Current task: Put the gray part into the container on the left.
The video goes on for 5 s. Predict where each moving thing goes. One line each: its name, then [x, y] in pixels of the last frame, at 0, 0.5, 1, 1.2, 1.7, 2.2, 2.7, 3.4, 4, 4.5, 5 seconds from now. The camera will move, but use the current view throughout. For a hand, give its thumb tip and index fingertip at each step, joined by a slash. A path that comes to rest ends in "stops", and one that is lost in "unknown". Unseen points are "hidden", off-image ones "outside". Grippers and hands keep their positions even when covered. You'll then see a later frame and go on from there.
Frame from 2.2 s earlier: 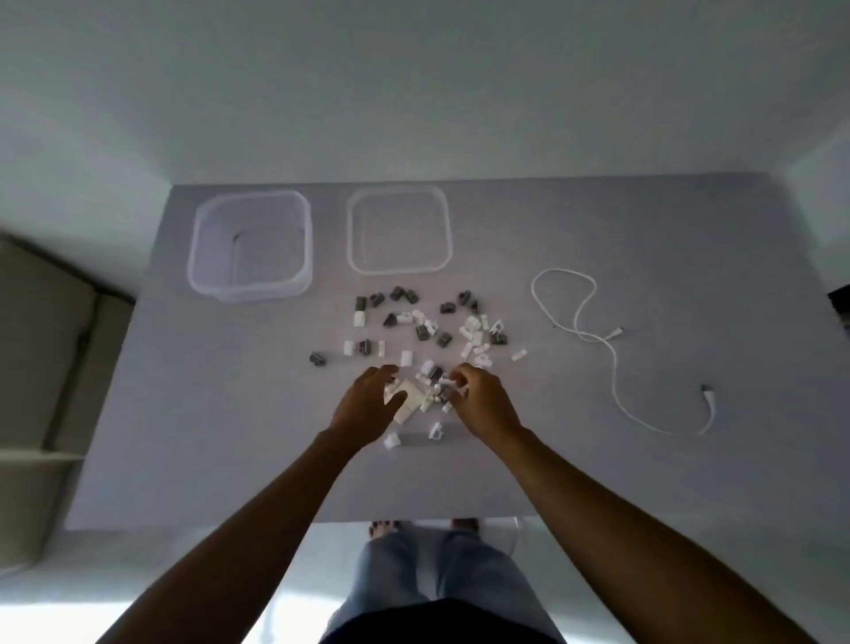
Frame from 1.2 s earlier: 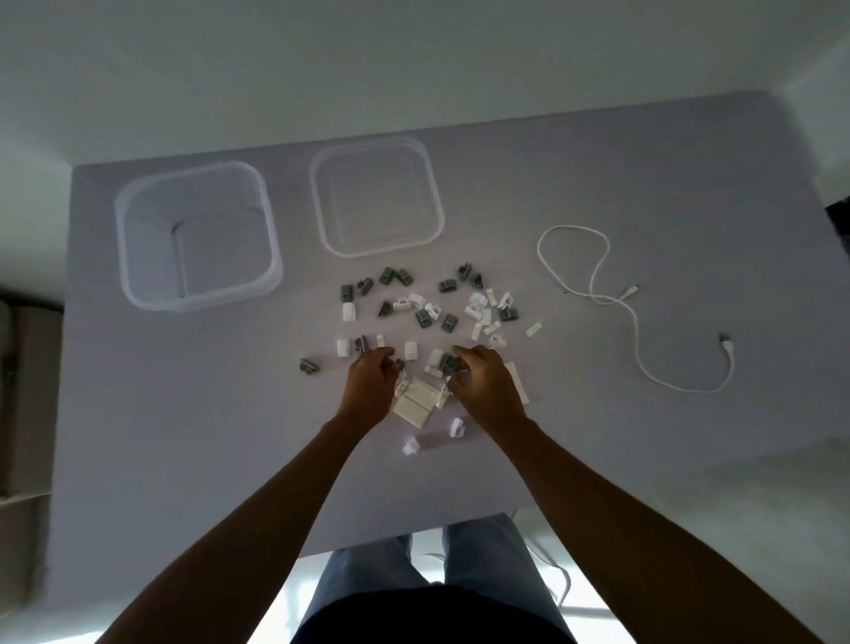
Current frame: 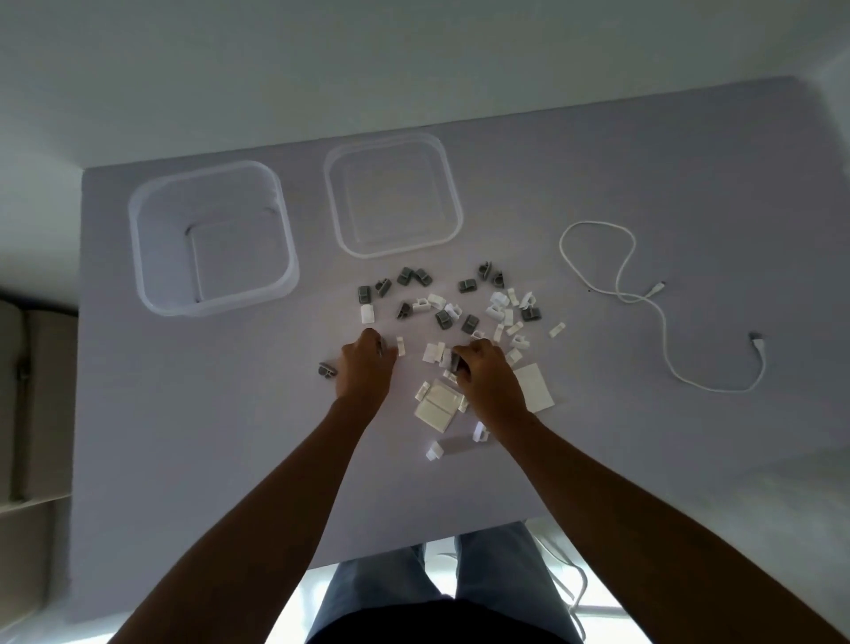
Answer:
bunch of gray clips: [458, 361] [470, 351] [493, 351] [488, 334] [479, 326] [489, 336] [451, 325] [417, 331] [412, 337] [448, 290] [430, 279]
bunch of gray clips: [380, 348] [377, 354] [380, 362] [373, 369] [394, 359] [414, 349] [413, 352] [301, 365] [331, 360] [360, 294] [379, 290]
left hand: [393, 343]/[379, 340] [387, 349]/[375, 355] [384, 356]/[396, 359] [378, 329]/[374, 353] [379, 345]/[360, 355] [433, 343]/[409, 343] [425, 351]/[412, 351] [309, 331]/[303, 354] [330, 345]/[334, 356] [366, 285]/[350, 304] [385, 285]/[360, 294]
right hand: [463, 364]/[460, 350] [468, 351]/[466, 338] [493, 312]/[485, 339] [470, 313]/[481, 323] [462, 321]/[479, 322] [490, 311]/[477, 324] [441, 326]/[449, 315] [400, 294]/[417, 316] [394, 304]/[397, 313] [431, 258]/[439, 277] [422, 275]/[433, 270]

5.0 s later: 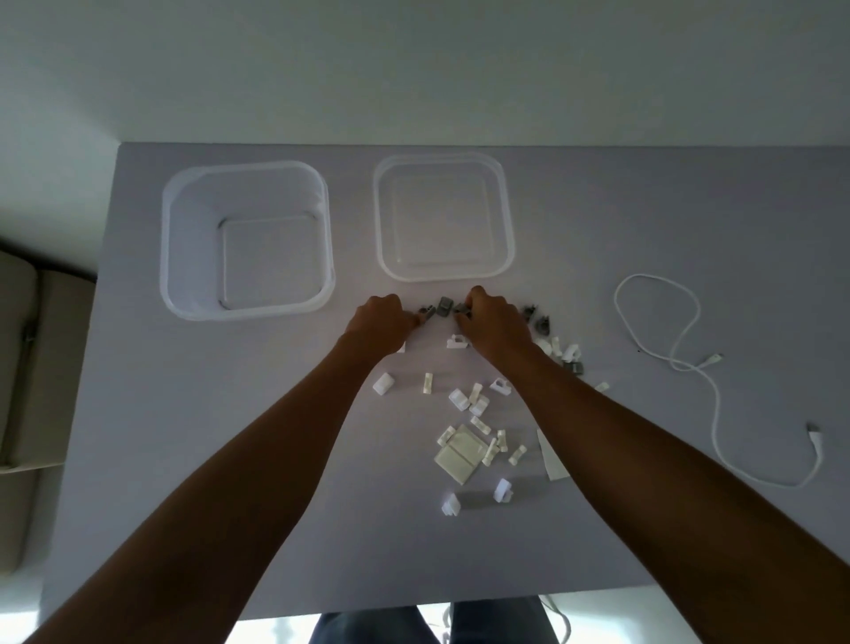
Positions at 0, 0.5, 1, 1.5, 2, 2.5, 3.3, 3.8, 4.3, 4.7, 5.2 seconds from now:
clear plastic container: [248, 240] [248, 240] [248, 240] [248, 240] [283, 305] [310, 325] [310, 328] [293, 339] stops
bunch of gray clips: [470, 316] [509, 327] [471, 309] [284, 275] [304, 317] [322, 352] [265, 376] [294, 384] stops
bunch of gray clips: [413, 317] [411, 320] [355, 315] hidden hidden hidden [265, 376] stops
small bunch of gray clips: [437, 308] [437, 308] [437, 308] [437, 308] [437, 308] [437, 308] [437, 308] [437, 308] [437, 308] [451, 314] [468, 298]
bunch of gray clips: [535, 320] [535, 320] [535, 320] [535, 320] [535, 320] [535, 320] [535, 320] [535, 320] [535, 320] [514, 324] [527, 311]
left hand: [422, 315]/[392, 320] [412, 311]/[407, 324] [361, 301]/[354, 310] [223, 260]/[226, 286] [278, 340]/[266, 358] [288, 372]/[279, 372] [201, 353]/[197, 326] [216, 319]/[198, 295] [448, 321]/[444, 291] [447, 318]/[449, 308] [465, 296]/[473, 290]
right hand: [463, 310]/[474, 305] [507, 305]/[498, 319] [461, 277]/[446, 295] [270, 283]/[294, 292] [336, 341]/[352, 338] [304, 334]/[313, 344] [268, 392]/[254, 365] [309, 368]/[284, 334] [526, 335]/[513, 305] [512, 341]/[504, 319] [527, 320]/[523, 306]

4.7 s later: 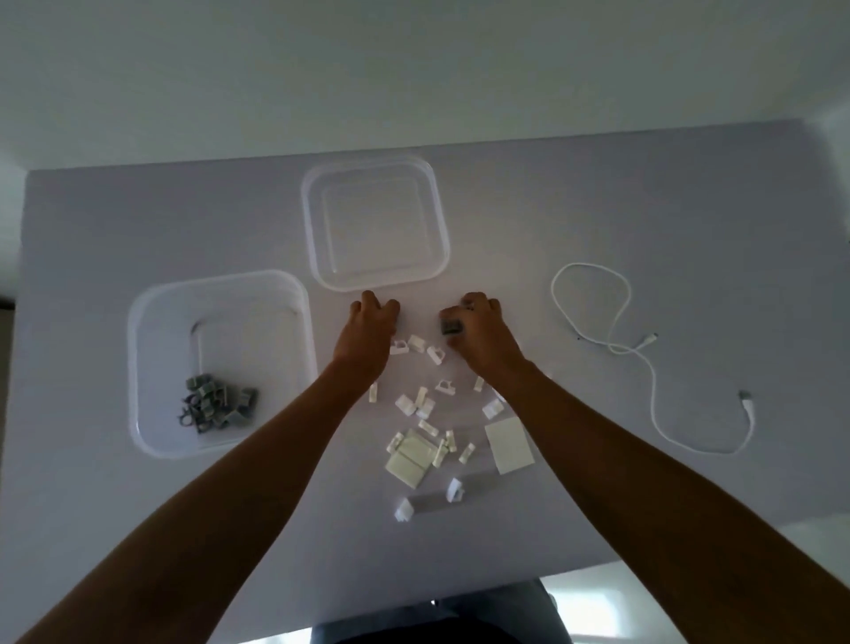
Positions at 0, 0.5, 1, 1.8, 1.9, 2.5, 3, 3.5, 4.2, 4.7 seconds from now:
small bunch of gray clips: [392, 319] [401, 303] [441, 344] hidden hidden hidden hidden hidden [199, 383] [199, 383]
bunch of gray clips: [456, 323] [459, 312] [544, 374] [536, 373] [525, 385] [276, 363] [210, 381] [181, 403] [216, 393] hidden
left hand: [387, 324]/[389, 313] [397, 302]/[405, 295] [459, 335]/[450, 334] [477, 322]/[467, 353] [453, 316]/[445, 348] [211, 383]/[199, 407] [191, 402]/[197, 401] [134, 390]/[132, 369] [135, 391]/[140, 371] [184, 358]/[160, 341]
right hand: [455, 340]/[445, 319] [458, 321]/[455, 307] [543, 348]/[532, 365] [514, 363]/[519, 365] [515, 354]/[511, 363] [273, 320]/[277, 347] [221, 355]/[218, 371] [207, 395]/[181, 381] [264, 394]/[248, 380] [293, 359]/[268, 347]

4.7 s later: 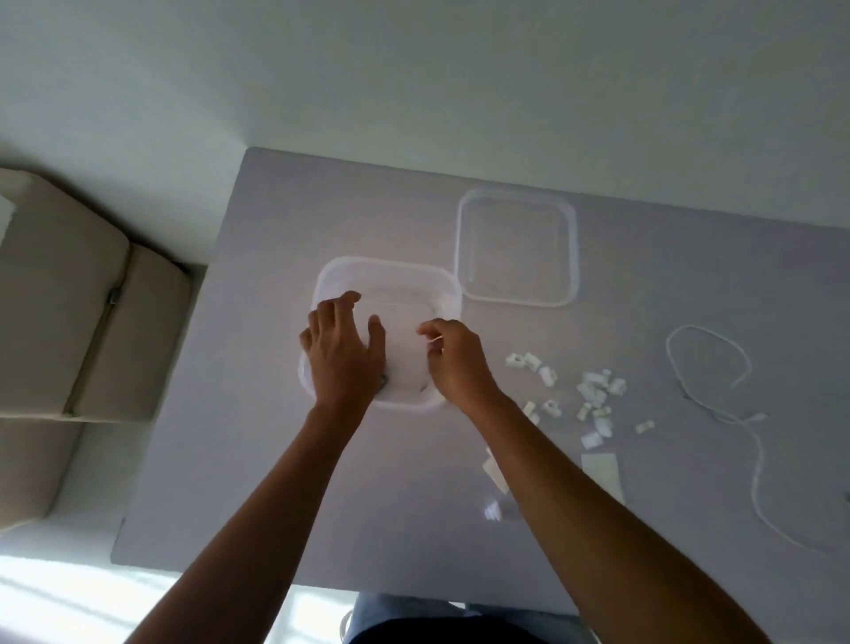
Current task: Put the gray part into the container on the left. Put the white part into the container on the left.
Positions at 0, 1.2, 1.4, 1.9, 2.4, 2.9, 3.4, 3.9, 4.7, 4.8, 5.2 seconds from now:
bunch of white clips: [538, 368] [541, 363] [535, 366] [571, 374] [552, 368] [535, 361] [539, 391] [543, 419] [605, 437] [604, 437] [613, 448]
bunch of white clips: hidden [487, 357] [505, 351] [505, 368] [506, 387] [506, 405] [511, 409] [516, 413] [516, 397] [517, 396] [518, 406]
left hand: [370, 319]/[354, 300] [481, 358]/[490, 345] [496, 350]/[514, 335] [496, 358]/[491, 375] [468, 384]/[469, 381] [508, 393]/[515, 406] [525, 388]/[518, 408] [522, 419]/[519, 404] [525, 387]/[531, 403] [528, 387]/[535, 402] [538, 382]/[536, 406]
right hand: [442, 345]/[423, 329] [545, 378]/[540, 350] [540, 371]/[531, 354] [570, 374]/[568, 367] [530, 364]/[531, 357] [534, 361]/[534, 363] [572, 398]/[579, 424] [530, 423]/[540, 418] [602, 416]/[602, 437] [603, 416]/[600, 435] [616, 423]/[610, 438]

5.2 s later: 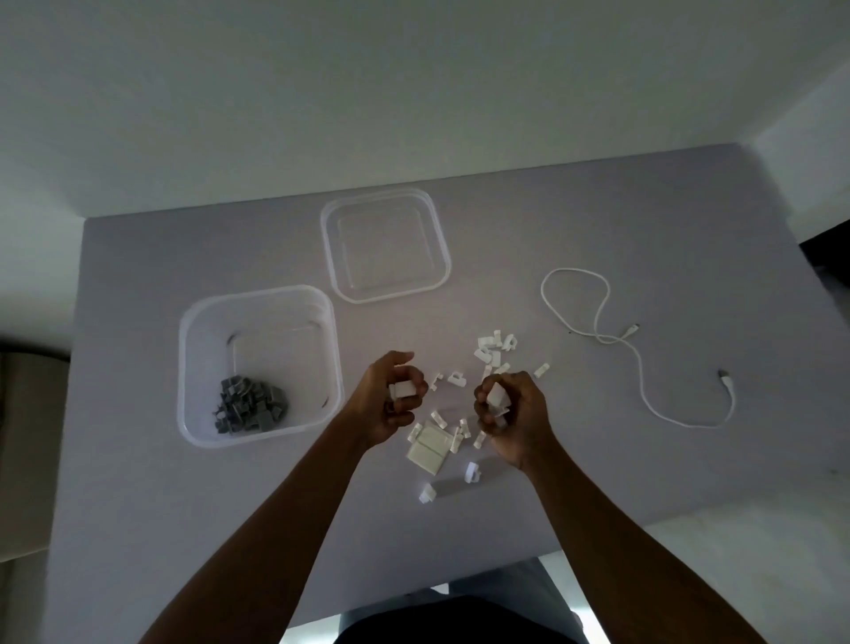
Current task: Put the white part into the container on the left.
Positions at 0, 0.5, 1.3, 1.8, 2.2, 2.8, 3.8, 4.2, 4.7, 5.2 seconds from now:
bunch of white clips: [498, 400] [543, 434] [501, 393] [384, 357] [300, 358] hidden [315, 405] stops
bunch of white clips: [402, 390] [457, 378] [431, 379] [292, 360] [236, 377] [229, 378] [324, 377] [317, 393] stops
left hand: [416, 362]/[417, 386] [462, 378]/[455, 363] [438, 361]/[436, 371] [275, 325]/[294, 348] [223, 349]/[234, 357] [197, 350]/[221, 364] [310, 346]/[331, 379] [292, 344]/[326, 373] [317, 337]/[329, 359] [455, 340]/[462, 327]
right hand: [496, 376]/[492, 392] [539, 410]/[541, 413] [489, 390]/[498, 389] [382, 351]/[368, 348] [279, 330]/[277, 357] [288, 408]/[303, 402] [381, 343]/[364, 352] [406, 355]/[387, 357] [438, 366]/[423, 367] [497, 389]/[498, 369]

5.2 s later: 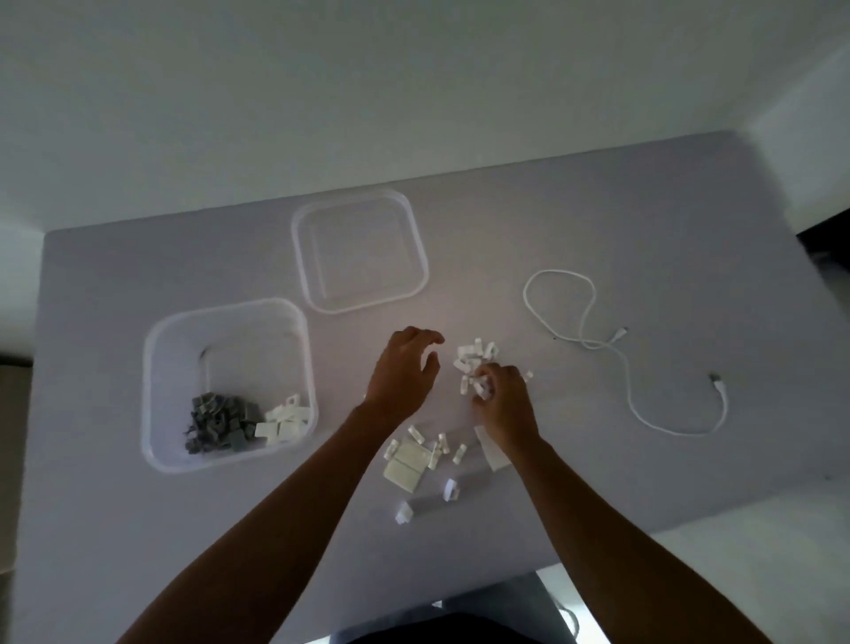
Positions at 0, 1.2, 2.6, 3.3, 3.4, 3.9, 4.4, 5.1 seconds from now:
bunch of white clips: [482, 385] [523, 373] [512, 448] [456, 499] [456, 502] [422, 472] [274, 408] [264, 423]
bunch of white clips: [469, 356] [449, 353] [448, 380] [414, 494] [409, 512] [312, 461] [199, 402] [220, 383]
left hand: [430, 354]/[438, 340] [452, 346]/[464, 344] [442, 386]/[461, 389] [428, 506]/[390, 494] [425, 517]/[391, 494] [320, 454]/[328, 463] [200, 371]/[203, 387] [216, 361]/[237, 364]
right hand: [478, 402]/[478, 380] [522, 354]/[517, 356] [514, 411]/[497, 441] [443, 485]/[456, 486] [446, 487]/[456, 491] [410, 442]/[400, 455] [269, 391]/[263, 408] [289, 413]/[264, 406]

